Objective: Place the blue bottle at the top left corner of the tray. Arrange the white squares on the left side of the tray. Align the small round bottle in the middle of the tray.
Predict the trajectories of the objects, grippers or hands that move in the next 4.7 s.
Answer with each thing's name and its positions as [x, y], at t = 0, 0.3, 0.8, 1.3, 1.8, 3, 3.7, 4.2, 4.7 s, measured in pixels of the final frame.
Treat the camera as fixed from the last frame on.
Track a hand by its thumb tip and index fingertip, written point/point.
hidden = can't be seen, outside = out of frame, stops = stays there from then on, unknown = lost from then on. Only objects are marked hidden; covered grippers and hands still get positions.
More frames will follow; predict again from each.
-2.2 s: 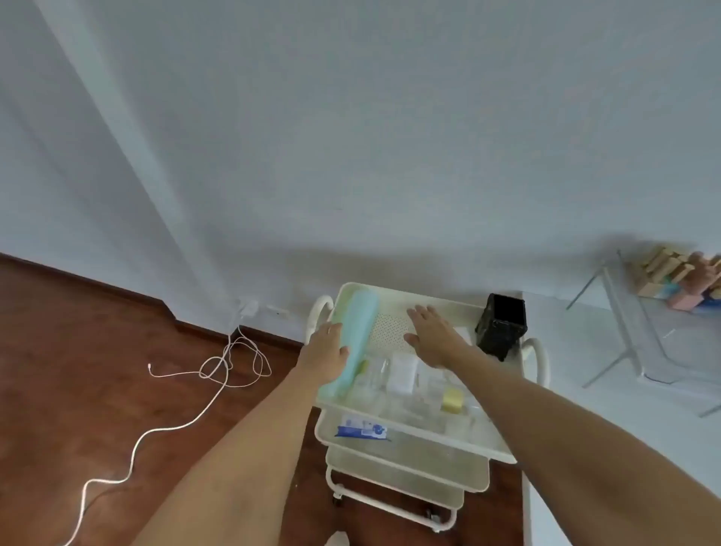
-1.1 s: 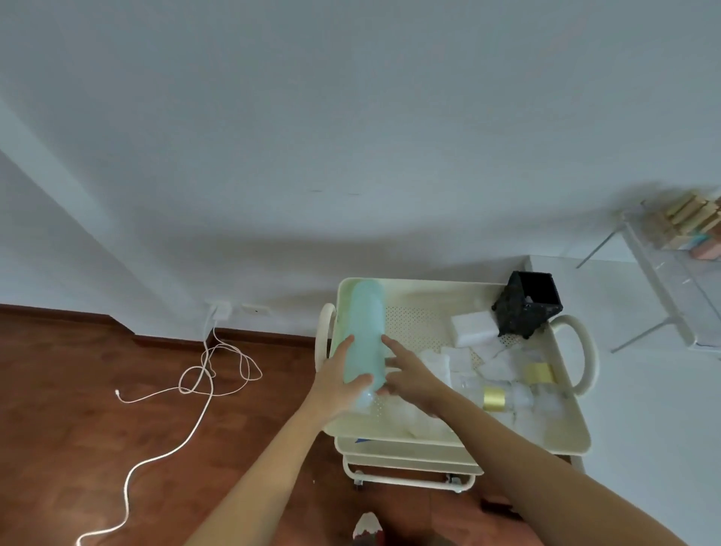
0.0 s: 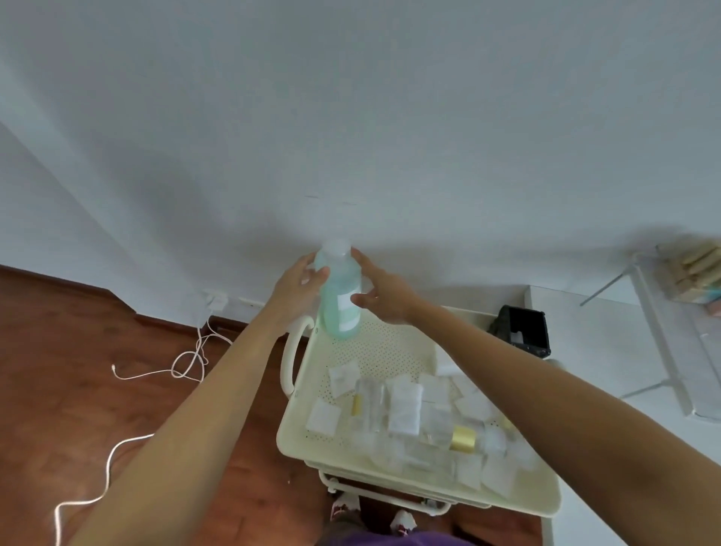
stack of white squares: [404, 408] [404, 408] [407, 409] [395, 344] [391, 331] [380, 313] stops
stack of white squares: [446, 360] [446, 360] [446, 360] [441, 337] [430, 338] [411, 318] stops
small clear bottle with white cap: [411, 456] [411, 456] [411, 456] [411, 456] [411, 456] [411, 456] [424, 449] [429, 342] [442, 316]
small clear bottle with gold collar: [463, 438] [463, 438] [463, 438] [463, 438] [463, 438] [463, 438] [454, 429] [471, 342] [468, 324]
left hand: [328, 266]/[325, 255] [345, 306]/[325, 287] [398, 436]/[412, 378] [398, 374]/[389, 323] [384, 342]/[392, 321] [410, 408]/[416, 392] [408, 457]/[415, 429] [429, 349]/[430, 326] [444, 325]/[446, 307]
right hand: [352, 295]/[354, 247] [418, 312]/[414, 285] [477, 374]/[464, 340] [444, 350]/[454, 319] [425, 346]/[436, 320] [465, 387]/[458, 367] [465, 451]/[469, 414] [478, 351]/[481, 321] [485, 320]/[474, 311]

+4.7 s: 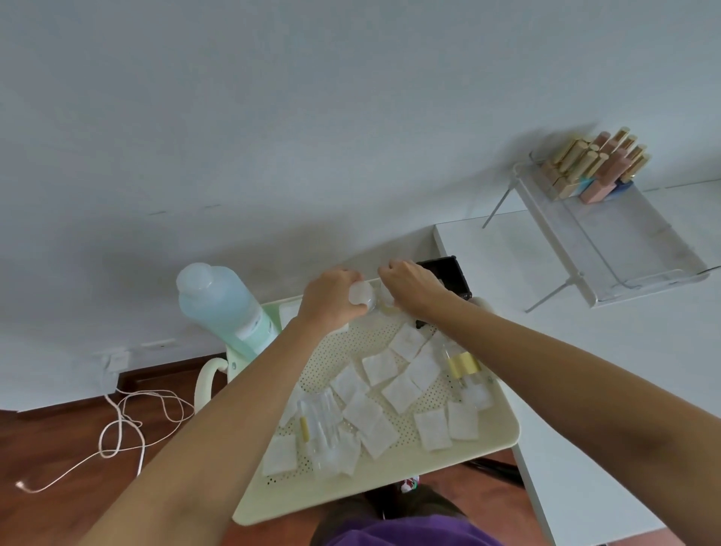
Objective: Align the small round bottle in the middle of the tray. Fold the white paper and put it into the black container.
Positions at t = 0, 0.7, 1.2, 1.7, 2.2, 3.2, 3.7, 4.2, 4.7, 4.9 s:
small clear bottle with gold collar: [315, 428] [315, 428] [315, 428] [318, 432] [331, 376] [371, 332] stops
small clear bottle with gold collar: [464, 367] [464, 367] [464, 367] [460, 384] [402, 353] [398, 326] [403, 322] stops
white paper square: [407, 342] [407, 342] [407, 342] [407, 342] [407, 342] [407, 342] [407, 342] [425, 360] [445, 355] [464, 323]
white paper square: [380, 367] [380, 367] [380, 367] [380, 367] [380, 367] [380, 367] [380, 367] [387, 372] [380, 370] [398, 339]
left hand: [366, 306]/[362, 286] [342, 349]/[350, 323] [302, 462]/[341, 448] [311, 455]/[337, 428] [345, 377]/[328, 345] [382, 340]/[367, 313] [367, 371]/[362, 358] [375, 374]/[373, 369] [366, 382]/[379, 363] [386, 345]/[400, 338]
right hand: [404, 285]/[391, 279] [434, 338]/[430, 331] [472, 400]/[458, 362] [468, 401]/[463, 353] [414, 368]/[419, 342] [400, 332]/[401, 307] [453, 353]/[448, 348] [429, 359]/[431, 351] [461, 340]/[447, 344] [470, 311]/[464, 313]

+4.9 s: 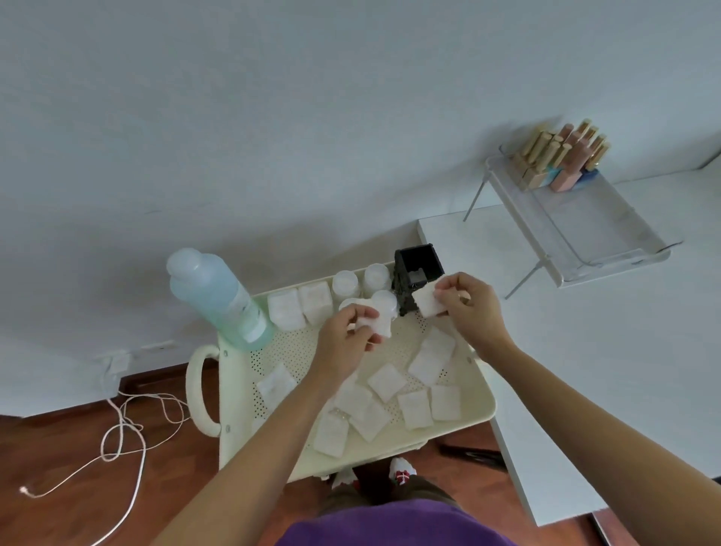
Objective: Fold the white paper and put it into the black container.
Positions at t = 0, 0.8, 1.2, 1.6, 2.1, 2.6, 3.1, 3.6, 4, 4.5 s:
white paper square: [429, 298] [441, 251] [420, 266] [420, 266] [420, 266] [420, 266] [420, 266] hidden hidden hidden
white paper square: [375, 320] [418, 256] hidden hidden hidden hidden hidden hidden hidden hidden
white paper square: [386, 382] [386, 382] [386, 382] [392, 379] [408, 367] [421, 375] [395, 312] [404, 256] [423, 264] [412, 270]
white paper square: [426, 367] [426, 367] [426, 367] [426, 367] [426, 367] [430, 380] [403, 319] [413, 259] [429, 262] [417, 267]
white paper square: [438, 344] [438, 344] [438, 344] [438, 344] [438, 344] [441, 357] [435, 312] [424, 258] [444, 259] [420, 265]
left hand: [364, 326]/[376, 319] [410, 264]/[416, 263] [379, 314]/[385, 305] [387, 369]/[385, 355] [403, 361]/[400, 357] [417, 375]/[408, 363] [390, 311]/[380, 304] [388, 264]/[399, 248] [414, 265]/[415, 256] [413, 261]/[406, 257]
right hand: [441, 292]/[435, 293] [451, 245]/[441, 241] [423, 259]/[412, 267] [435, 276]/[428, 278] [447, 347]/[432, 326] [448, 356]/[441, 348] [445, 309]/[448, 300] [430, 260]/[430, 252] [440, 257]/[432, 250] [423, 265]/[418, 271]

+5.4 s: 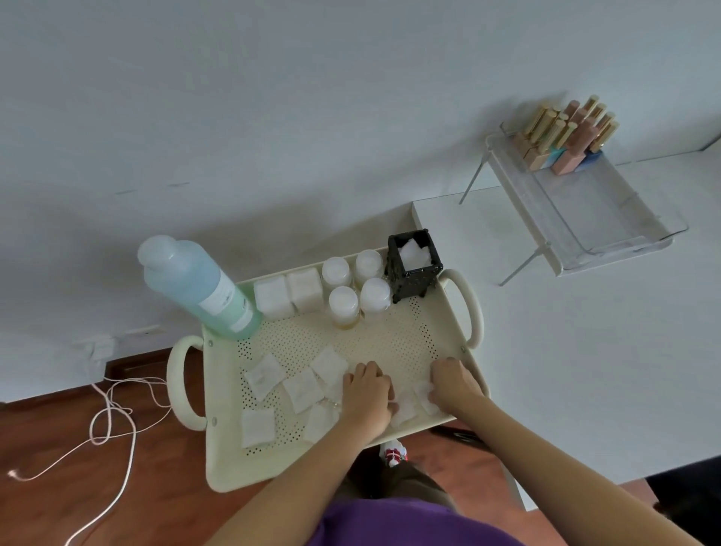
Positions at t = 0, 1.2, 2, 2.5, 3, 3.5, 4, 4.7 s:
white paper square: [402, 408] [417, 244] hidden hidden hidden hidden hidden hidden
white paper square: [428, 397] [428, 244] [415, 252] [415, 252] [415, 252] [415, 252] hidden hidden
white paper square: [303, 390] [303, 390] [303, 390] [303, 394] [305, 378] [364, 274] [431, 237] hidden
white paper square: [345, 389] [345, 389] [345, 389] [339, 391] [353, 383] [415, 309] [455, 253] [411, 251]
left hand: [399, 397]/[391, 390] [395, 246]/[409, 241] [291, 371]/[294, 354] [306, 384]/[303, 383] [306, 384]/[295, 376] [361, 275]/[366, 272] [424, 240]/[424, 230] [363, 257]/[371, 243]
right hand: [437, 386]/[436, 377] [441, 238]/[434, 238] [364, 351]/[359, 348] [349, 392]/[351, 384] [355, 389]/[357, 374] [420, 307]/[426, 288] [473, 252]/[465, 246] [412, 256]/[412, 242]

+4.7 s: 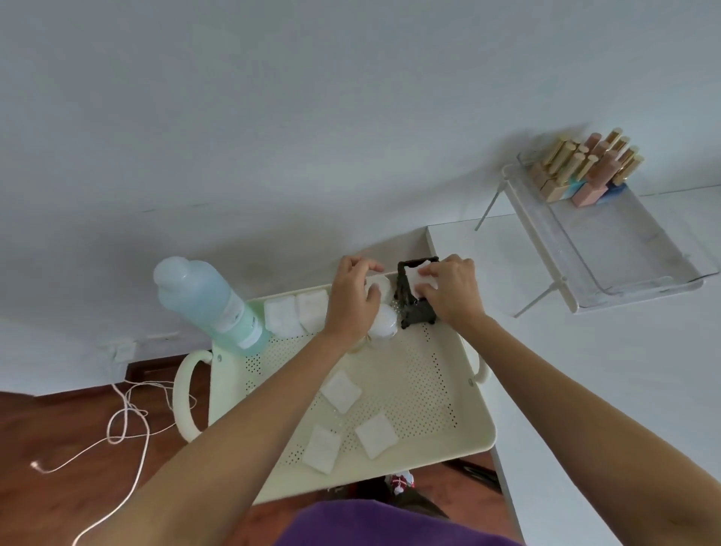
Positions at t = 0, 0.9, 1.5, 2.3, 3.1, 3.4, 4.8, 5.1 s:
white paper square: hidden [271, 398] [257, 443] [270, 427] [429, 271] [416, 276] hidden hidden
white paper square: [258, 448] [258, 448] [255, 459] [270, 435] [427, 280] [417, 282] hidden hidden
white paper square: [376, 433] [374, 435] [350, 402] [357, 392] [461, 277] [433, 269] [420, 284] hidden
white paper square: [340, 391] [340, 391] [340, 391] [355, 387] [458, 274] [430, 267] [420, 282] hidden
white paper square: [322, 448] [322, 448] [322, 448] [322, 448] [322, 448] [322, 448] [369, 345] [425, 279]
left hand: [371, 284]/[379, 269] [268, 394]/[273, 379] [258, 440]/[262, 421] [274, 421]/[265, 414] [410, 268]/[428, 271] [405, 276]/[413, 270] [366, 360]/[350, 340] [420, 294]/[401, 270]
right hand: [420, 284]/[422, 269] [375, 430]/[383, 409] [347, 397]/[351, 395] [353, 392]/[363, 382] [474, 270]/[485, 261] [444, 270]/[449, 263] [425, 274]/[421, 278] [429, 280]/[431, 277]

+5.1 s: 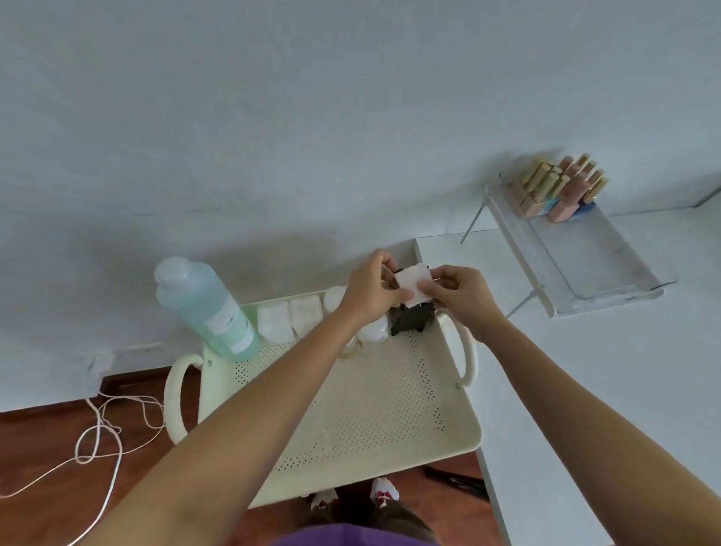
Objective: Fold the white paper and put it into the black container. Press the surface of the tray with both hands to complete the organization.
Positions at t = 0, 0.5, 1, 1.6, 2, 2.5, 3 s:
left hand: [411, 297]/[393, 275] [407, 286]/[407, 281] [406, 292]/[404, 278] [336, 328]/[332, 307] [298, 392]/[279, 365] [312, 387]/[279, 360] [311, 388]/[279, 362]
right hand: [419, 285]/[420, 282] [423, 285]/[427, 270] [419, 291]/[416, 275] [409, 295]/[408, 296] [386, 385]/[391, 369] [355, 375]/[400, 344] [357, 377]/[399, 346]

